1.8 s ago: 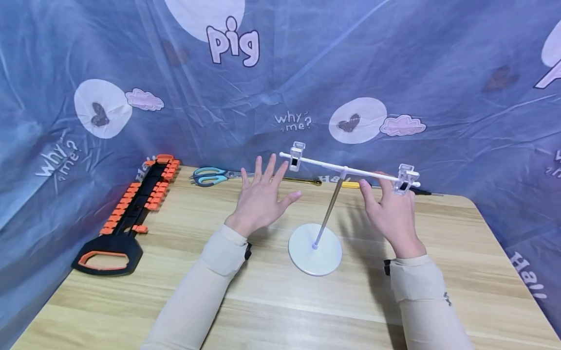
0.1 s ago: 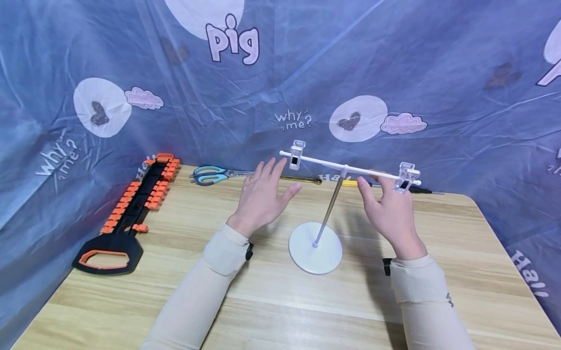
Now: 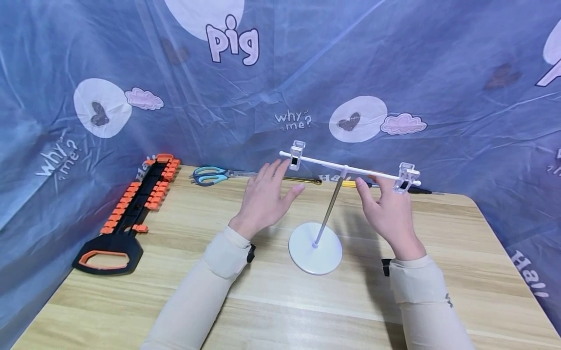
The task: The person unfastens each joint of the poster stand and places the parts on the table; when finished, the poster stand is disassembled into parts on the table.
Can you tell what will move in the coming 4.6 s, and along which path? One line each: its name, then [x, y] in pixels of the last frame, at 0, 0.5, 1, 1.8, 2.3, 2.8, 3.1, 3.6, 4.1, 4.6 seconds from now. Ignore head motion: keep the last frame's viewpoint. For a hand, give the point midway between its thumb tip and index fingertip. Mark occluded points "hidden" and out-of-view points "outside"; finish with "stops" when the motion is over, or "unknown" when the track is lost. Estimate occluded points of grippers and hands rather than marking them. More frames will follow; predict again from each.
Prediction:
white crossbar with two clear clips: [346, 167] [346, 167] [346, 167] [347, 169] [352, 174] stops
left hand: [301, 172] [322, 181] [333, 210] [343, 223] [345, 224] [343, 229] stops
right hand: [366, 177] [359, 180] [345, 175] [343, 178] [346, 178] [346, 182] stops

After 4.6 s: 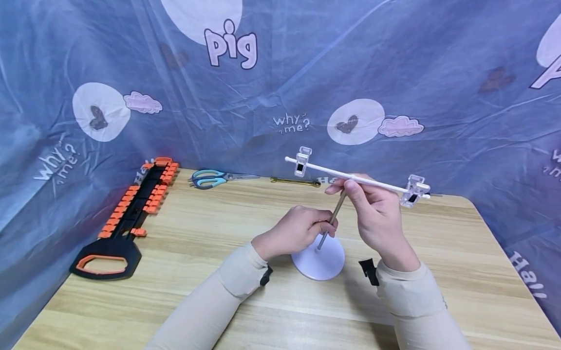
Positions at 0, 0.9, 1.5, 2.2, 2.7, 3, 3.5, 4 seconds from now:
white crossbar with two clear clips: [353, 177] [387, 162] [388, 169] [356, 210] [349, 217] [345, 226] [340, 231] [339, 237]
thin metal pole: [333, 218] [334, 216] [332, 215] [327, 212] [323, 208] stops
left hand: [341, 232] [341, 233] [340, 231] [335, 227] [329, 222] stops
right hand: [346, 185] [383, 156] [386, 167] [361, 212] [356, 219] [354, 229] [348, 235] [348, 234]

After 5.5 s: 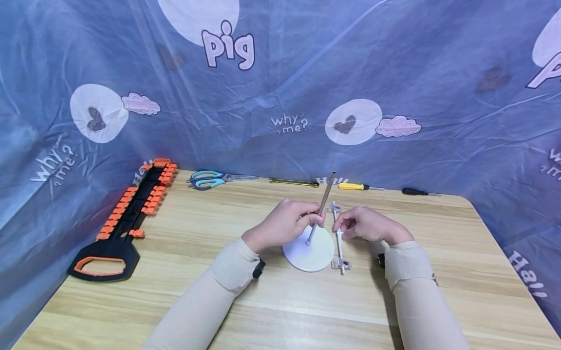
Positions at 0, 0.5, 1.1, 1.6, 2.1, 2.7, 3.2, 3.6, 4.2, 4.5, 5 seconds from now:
right hand: [346, 238] [347, 238] [330, 225] [322, 233] [311, 240] stops

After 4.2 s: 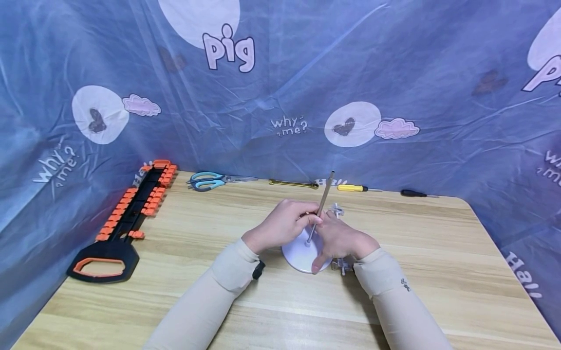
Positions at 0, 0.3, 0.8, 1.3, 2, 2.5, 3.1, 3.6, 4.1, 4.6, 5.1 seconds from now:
thin metal pole: [322, 207] [321, 207] [321, 207] [321, 208] [310, 188] [292, 182] [294, 182] [292, 183] [289, 181] [288, 193] [279, 212]
left hand: [327, 223] [326, 222] [326, 222] [326, 222] [318, 204] [305, 192] [306, 187] [304, 181] [299, 178] [296, 186] [289, 198]

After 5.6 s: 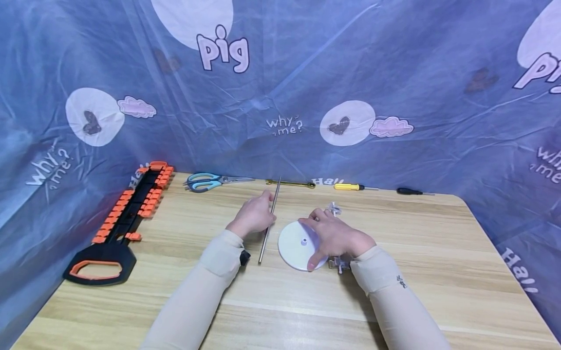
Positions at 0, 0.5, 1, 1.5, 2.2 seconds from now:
left hand: [279, 209] [278, 216] [276, 220] stops

